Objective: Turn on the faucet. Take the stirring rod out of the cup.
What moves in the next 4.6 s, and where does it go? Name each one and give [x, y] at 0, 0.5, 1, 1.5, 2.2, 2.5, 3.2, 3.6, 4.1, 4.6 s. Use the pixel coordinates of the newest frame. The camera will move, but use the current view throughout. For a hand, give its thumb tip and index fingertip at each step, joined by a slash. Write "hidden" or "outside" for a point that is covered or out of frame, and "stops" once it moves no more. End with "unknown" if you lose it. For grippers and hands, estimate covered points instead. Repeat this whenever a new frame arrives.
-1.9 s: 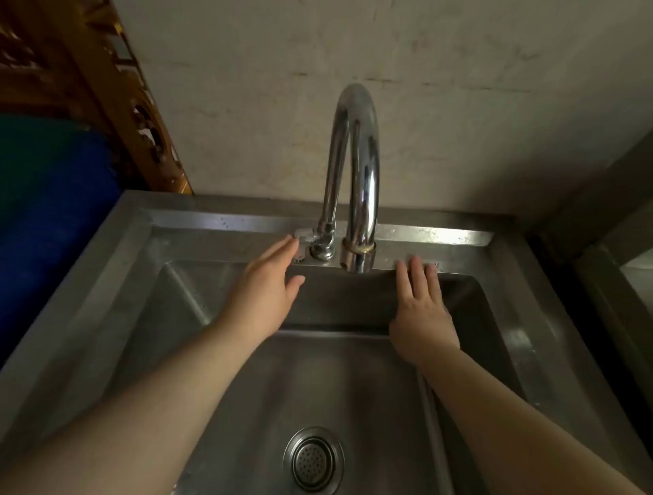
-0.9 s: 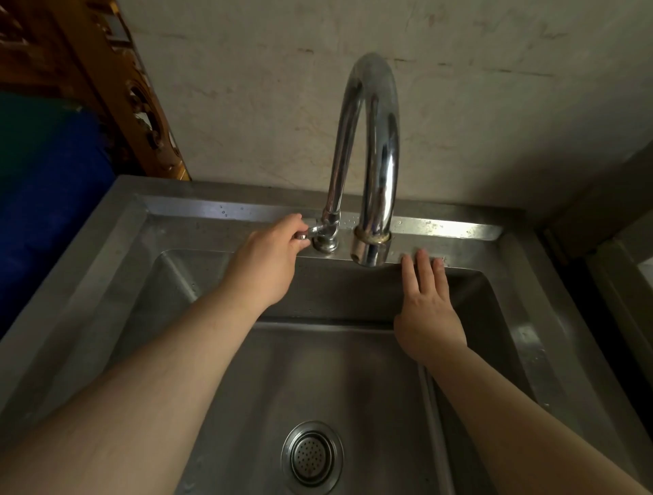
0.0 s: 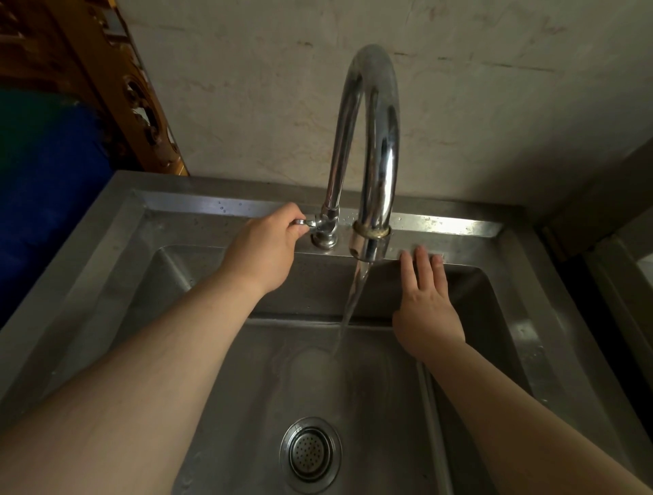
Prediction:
left hand: [300, 219]/[303, 228] [296, 252]/[287, 217] [130, 347]/[123, 289] unknown
right hand: [410, 305]/[413, 244] [408, 310]/[410, 247] [408, 372]/[414, 327] unknown

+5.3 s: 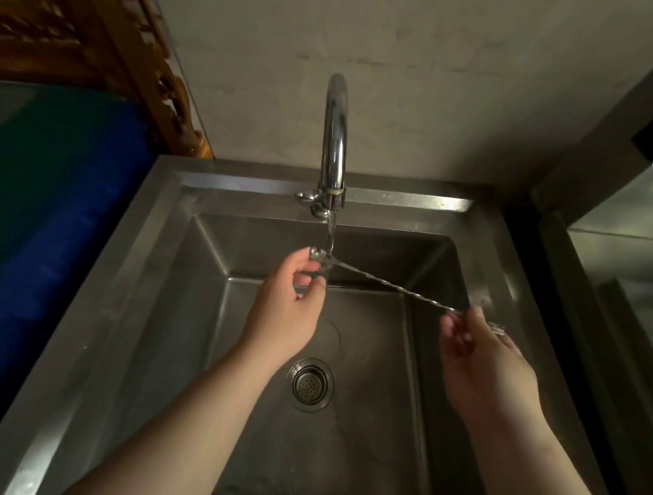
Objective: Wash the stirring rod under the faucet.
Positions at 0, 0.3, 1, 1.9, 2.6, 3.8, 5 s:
twisted metal stirring rod: [406, 292] [380, 294] [342, 289] [335, 282] [315, 263] [301, 285] [354, 392]
left hand: [320, 279]/[319, 253] [321, 251]/[323, 239] [341, 226]/[349, 230] [322, 233]/[329, 231] [306, 247]/[306, 242] [290, 299]/[291, 298] [228, 311]/[207, 277]
right hand: [477, 309]/[476, 305] [424, 328]/[423, 328] [350, 296]/[331, 306] [330, 261]/[318, 282] [323, 264]/[326, 282] [334, 246]/[326, 251] [361, 427]/[353, 429]

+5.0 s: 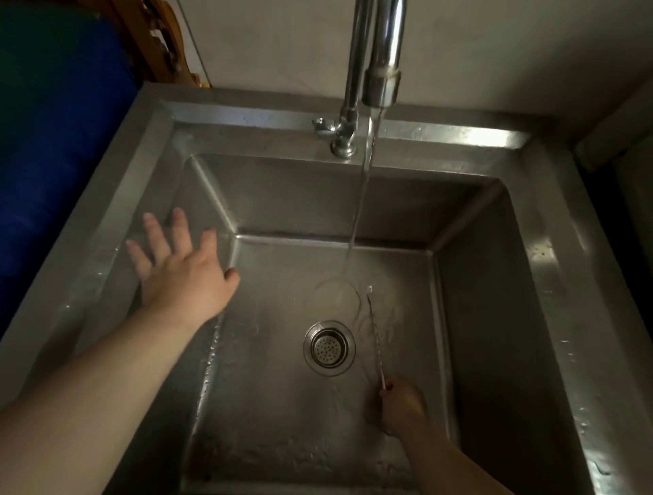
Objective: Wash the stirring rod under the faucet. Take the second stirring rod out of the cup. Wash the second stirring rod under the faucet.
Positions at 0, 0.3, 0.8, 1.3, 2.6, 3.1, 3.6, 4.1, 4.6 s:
twisted metal stirring rod: [380, 357] [379, 351] [378, 347] stops
twisted metal stirring rod: hidden hidden hidden hidden hidden hidden outside [383, 273] [473, 256]
left hand: [236, 268]/[209, 229] [240, 271]/[214, 235] [239, 271]/[215, 239] outside outside unknown
right hand: [386, 393]/[377, 394] [383, 384]/[380, 384] [380, 376]/[377, 383] [179, 438]/[161, 438] outside outside outside [470, 276]/[453, 268] [528, 280]/[518, 268]

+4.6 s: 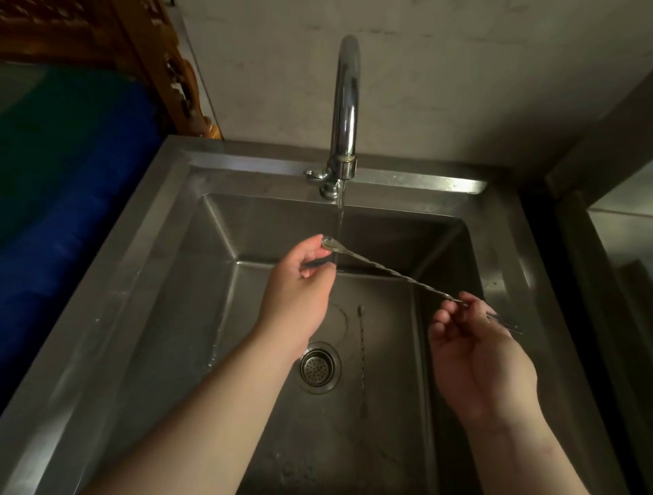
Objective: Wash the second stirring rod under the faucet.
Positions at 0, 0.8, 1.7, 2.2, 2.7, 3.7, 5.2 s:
twisted metal stirring rod: [418, 284] [352, 272] [336, 258] [313, 237] [301, 262] [329, 278] [382, 360]
left hand: [332, 264]/[327, 232] [344, 203]/[358, 205] [316, 198]/[324, 200] [276, 208]/[283, 209] [293, 287]/[295, 279] [307, 236]/[301, 233] [229, 291]/[202, 266]
right hand: [467, 304]/[456, 294] [364, 296]/[360, 313] [341, 243]/[328, 257] [337, 245]/[344, 266] [319, 224]/[322, 226] [355, 306]/[350, 306] [386, 387]/[385, 389]

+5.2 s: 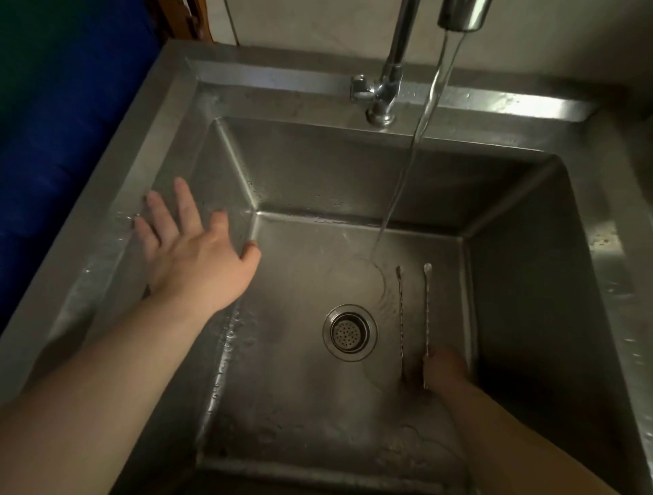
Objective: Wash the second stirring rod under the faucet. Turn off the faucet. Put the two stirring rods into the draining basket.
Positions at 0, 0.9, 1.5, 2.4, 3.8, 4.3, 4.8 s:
twisted metal stirring rod: [401, 330] [401, 330] [401, 330] [401, 330] [401, 330] [401, 324] [380, 327]
twisted metal stirring rod: [426, 329] [423, 316] [423, 316] [423, 316] [423, 322] [423, 321] [412, 326]
left hand: [252, 241]/[217, 210] [253, 250]/[215, 227] [254, 252]/[217, 230] [254, 253]/[216, 234] [391, 323]/[381, 320] [396, 339]/[391, 343] [375, 341]/[369, 345]
right hand: [428, 357]/[425, 359] [347, 299]/[347, 284] [329, 159]/[327, 121] [331, 187]/[326, 172] [428, 339]/[429, 341] [430, 338]/[426, 340] [407, 349]/[413, 353]

